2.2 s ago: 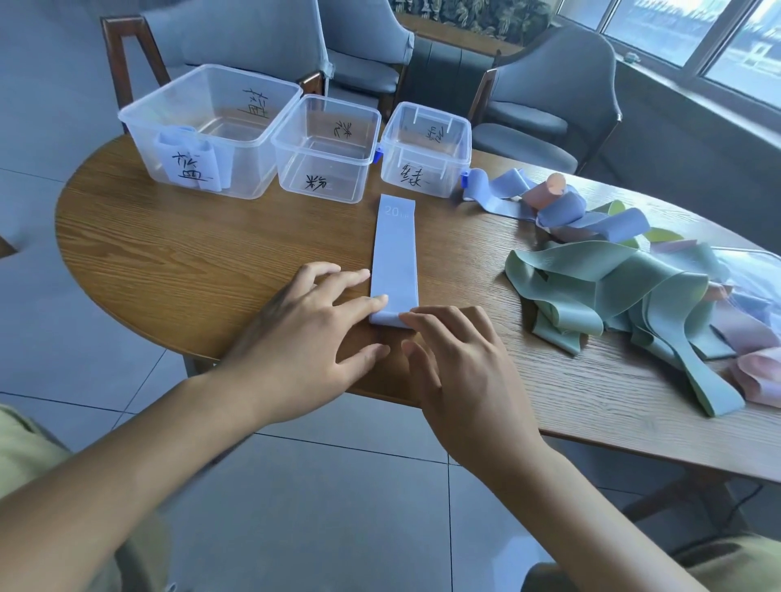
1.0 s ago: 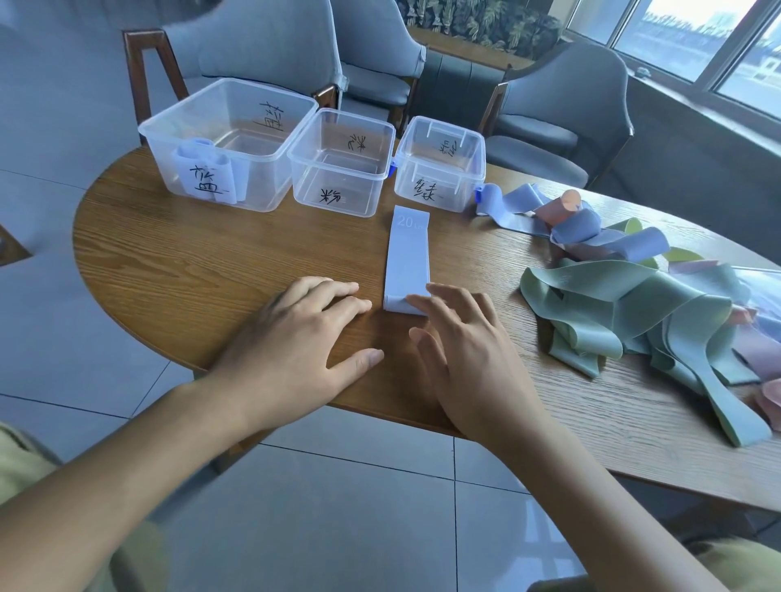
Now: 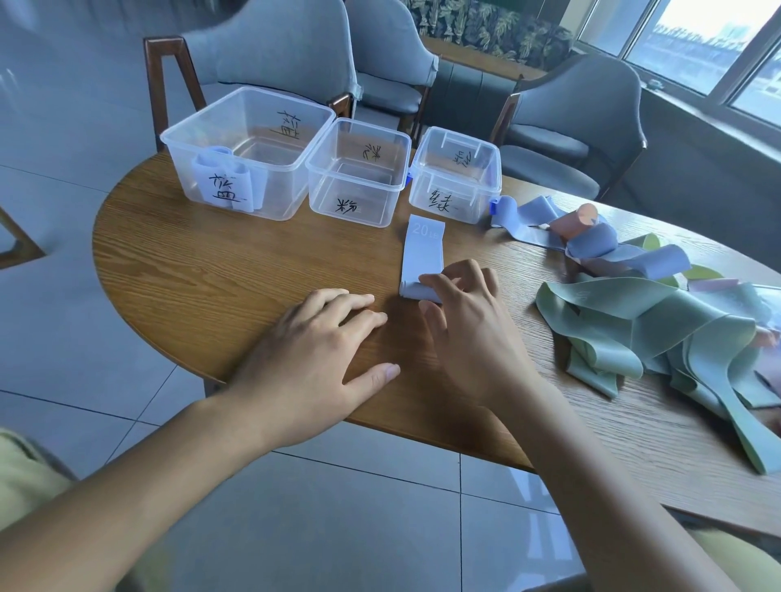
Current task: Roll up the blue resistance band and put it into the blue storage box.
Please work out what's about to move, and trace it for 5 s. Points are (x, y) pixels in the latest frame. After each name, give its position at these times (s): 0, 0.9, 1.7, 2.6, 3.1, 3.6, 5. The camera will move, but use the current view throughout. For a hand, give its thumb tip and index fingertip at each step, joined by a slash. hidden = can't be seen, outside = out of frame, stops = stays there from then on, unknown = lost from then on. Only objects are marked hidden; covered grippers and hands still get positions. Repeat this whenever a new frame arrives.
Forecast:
blue resistance band: (422, 259) (428, 286) (437, 312) (436, 295) (443, 294) (445, 294) (439, 289)
left hand: (396, 362)/(388, 315) (397, 362)/(388, 316) (399, 367)/(388, 320) (422, 338)/(415, 287) (431, 333)/(419, 282) (441, 331)/(418, 277) (404, 332)/(399, 294)
right hand: (430, 303)/(426, 285) (439, 329)/(437, 311) (458, 366)/(451, 344) (443, 339)/(445, 304) (455, 329)/(467, 293) (456, 340)/(467, 293) (448, 329)/(448, 298)

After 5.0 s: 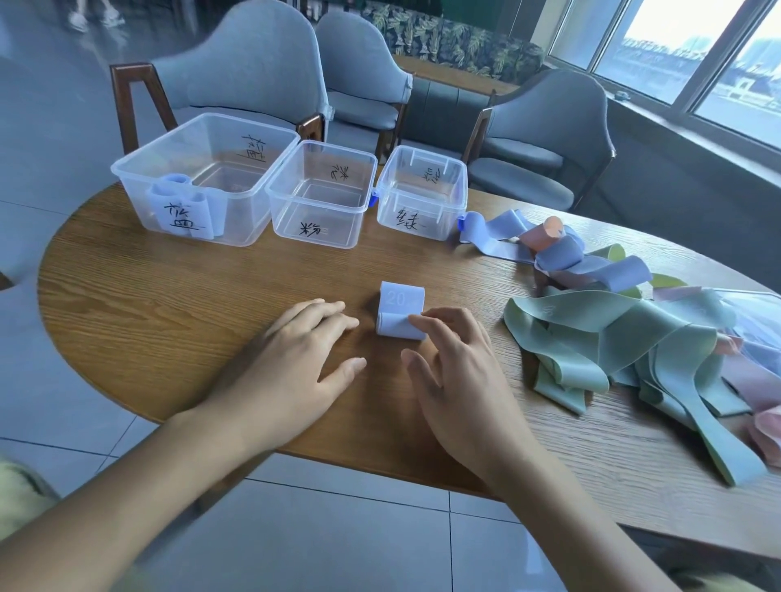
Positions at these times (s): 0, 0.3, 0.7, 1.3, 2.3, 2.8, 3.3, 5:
blue resistance band: (400, 311) (400, 305) (395, 299) (392, 284) (380, 305) (362, 327) (353, 338) (199, 128)
left hand: (364, 358)/(360, 318) (363, 356)/(359, 319) (364, 354)/(359, 317) (363, 349)/(358, 313) (358, 324)/(353, 281) (385, 347)/(366, 324) (382, 352)/(359, 333) (319, 333)/(312, 292)
right hand: (409, 353)/(410, 320) (411, 338)/(408, 306) (407, 324)/(406, 293) (417, 306)/(401, 277) (408, 319)/(397, 279) (405, 336)/(378, 313) (416, 354)/(366, 312) (256, 122)/(246, 107)

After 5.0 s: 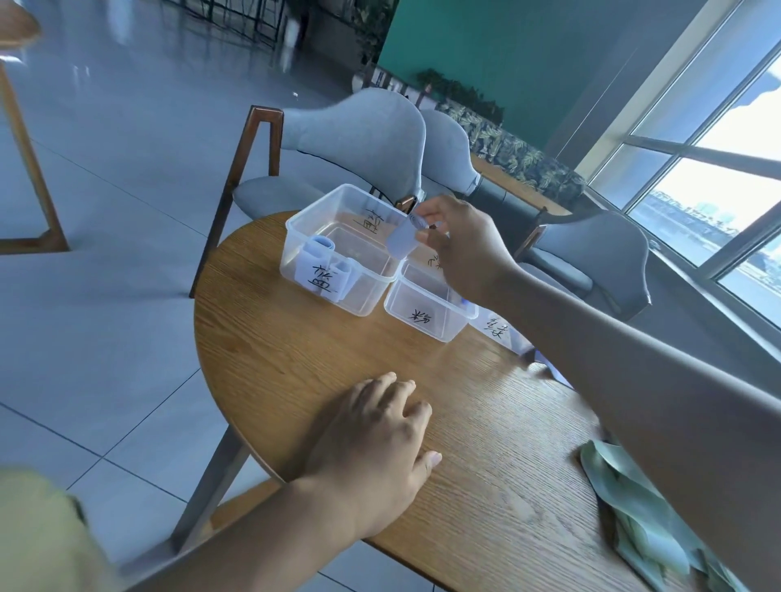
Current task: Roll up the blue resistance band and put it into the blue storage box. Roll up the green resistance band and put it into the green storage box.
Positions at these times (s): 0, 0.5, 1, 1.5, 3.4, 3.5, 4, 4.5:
blue resistance band: (405, 236) (384, 260) (361, 287) (355, 288) (362, 295) stops
green resistance band: (625, 478) (625, 478) (625, 478) (625, 478) (625, 478) (625, 478) (618, 493) (537, 445)
left hand: (444, 439)/(432, 389) (439, 444)/(425, 399) (432, 456)/(411, 434) (438, 443)/(422, 407) (444, 451)/(431, 407) (445, 447)/(434, 400) (445, 443)/(437, 396) (438, 435)/(429, 399)
right hand: (426, 229)/(419, 213) (394, 257)/(393, 244) (379, 271)/(375, 264) (375, 272)/(361, 266) (579, 429)/(604, 424) (573, 434)/(611, 435) (611, 437)/(608, 435) (532, 394)/(528, 405)

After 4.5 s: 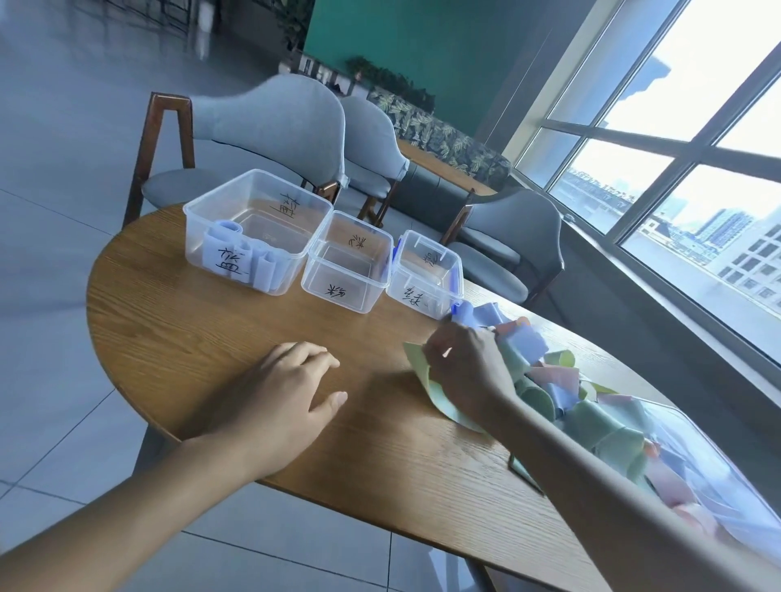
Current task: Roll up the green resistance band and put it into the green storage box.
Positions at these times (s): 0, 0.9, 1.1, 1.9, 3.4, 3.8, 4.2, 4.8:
green resistance band: (444, 391) (410, 400) (422, 401) (424, 385) (407, 404) (413, 404) (419, 413) (421, 416)
left hand: (347, 389)/(341, 361) (339, 415)/(348, 402) (347, 420)/(353, 412) (359, 420)/(364, 416) (384, 454)/(384, 449) (388, 450)/(388, 447) (404, 499)/(396, 488) (406, 504)/(408, 503)
right hand: (434, 345)/(431, 356) (482, 356)/(479, 369) (511, 357)/(499, 369) (492, 345)/(500, 338) (400, 361)/(415, 369) (421, 359)/(421, 363) (447, 373)/(448, 369) (443, 423)/(439, 415)

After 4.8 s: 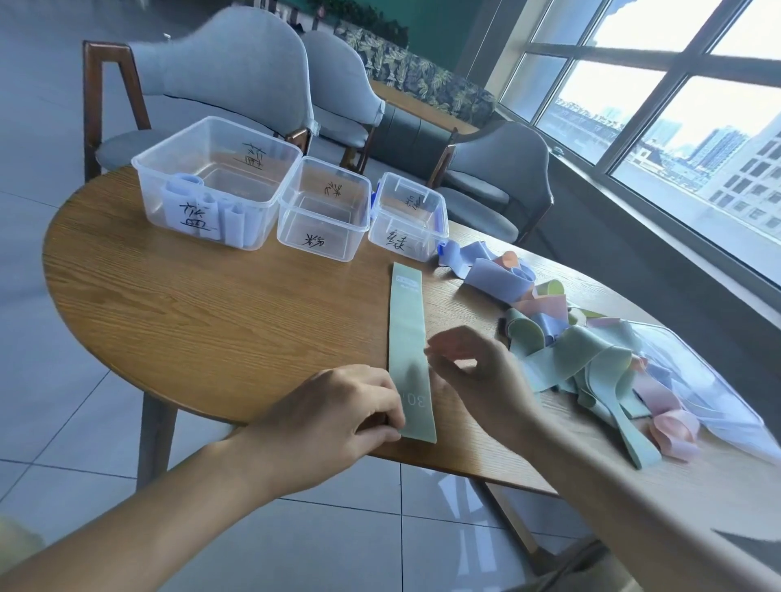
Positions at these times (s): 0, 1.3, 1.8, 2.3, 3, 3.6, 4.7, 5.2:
green resistance band: (410, 352) (413, 349) (413, 347) (413, 345) (413, 338) (414, 336) (411, 318) (408, 311)
left hand: (401, 434)/(402, 432) (407, 418)/(391, 422) (394, 414)/(398, 409) (406, 421)/(401, 419) (410, 394)/(406, 390) (394, 407)/(396, 394) (399, 397)/(386, 352) (398, 399)/(381, 355)
right hand: (433, 357)/(429, 350) (427, 424)/(430, 436) (434, 416)/(430, 410) (427, 428)/(430, 432) (424, 397)/(422, 389) (429, 382)/(433, 388) (420, 387)/(419, 362) (413, 369)/(416, 336)

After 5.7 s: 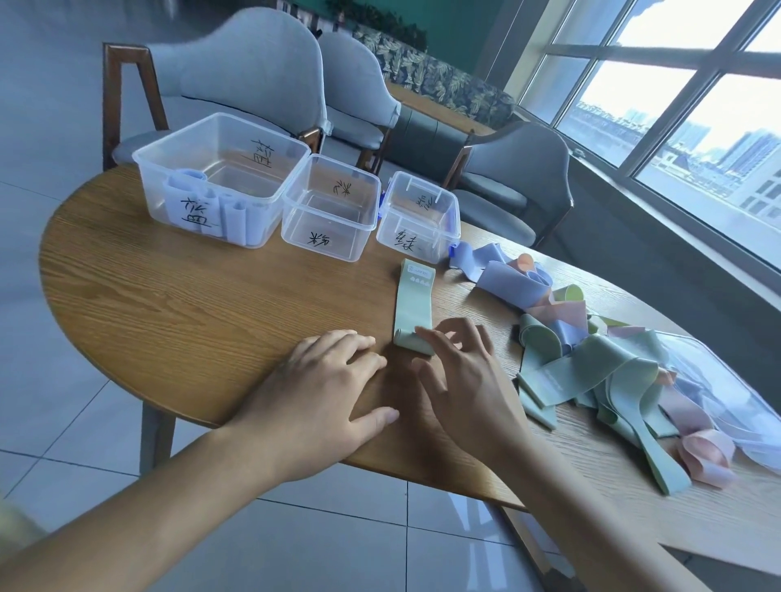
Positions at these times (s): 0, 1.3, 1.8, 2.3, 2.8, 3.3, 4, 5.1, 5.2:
green resistance band: (415, 308) (414, 293) (422, 342) (426, 368) (427, 361) (427, 351) (432, 348) (430, 342) (429, 340)
left hand: (398, 409)/(383, 363) (397, 409)/(389, 358) (401, 412)/(389, 356) (397, 412)/(387, 359) (400, 410)/(388, 358) (406, 404)/(404, 340) (426, 381)/(410, 322) (376, 375)/(372, 347) (375, 376)/(372, 348)
right hand: (419, 359)/(419, 333) (424, 331)/(415, 307) (432, 385)/(434, 364) (444, 413)/(439, 399) (440, 416)/(438, 381) (433, 390)/(434, 350) (437, 378)/(450, 344) (435, 382)/(436, 344) (435, 378)/(435, 342)

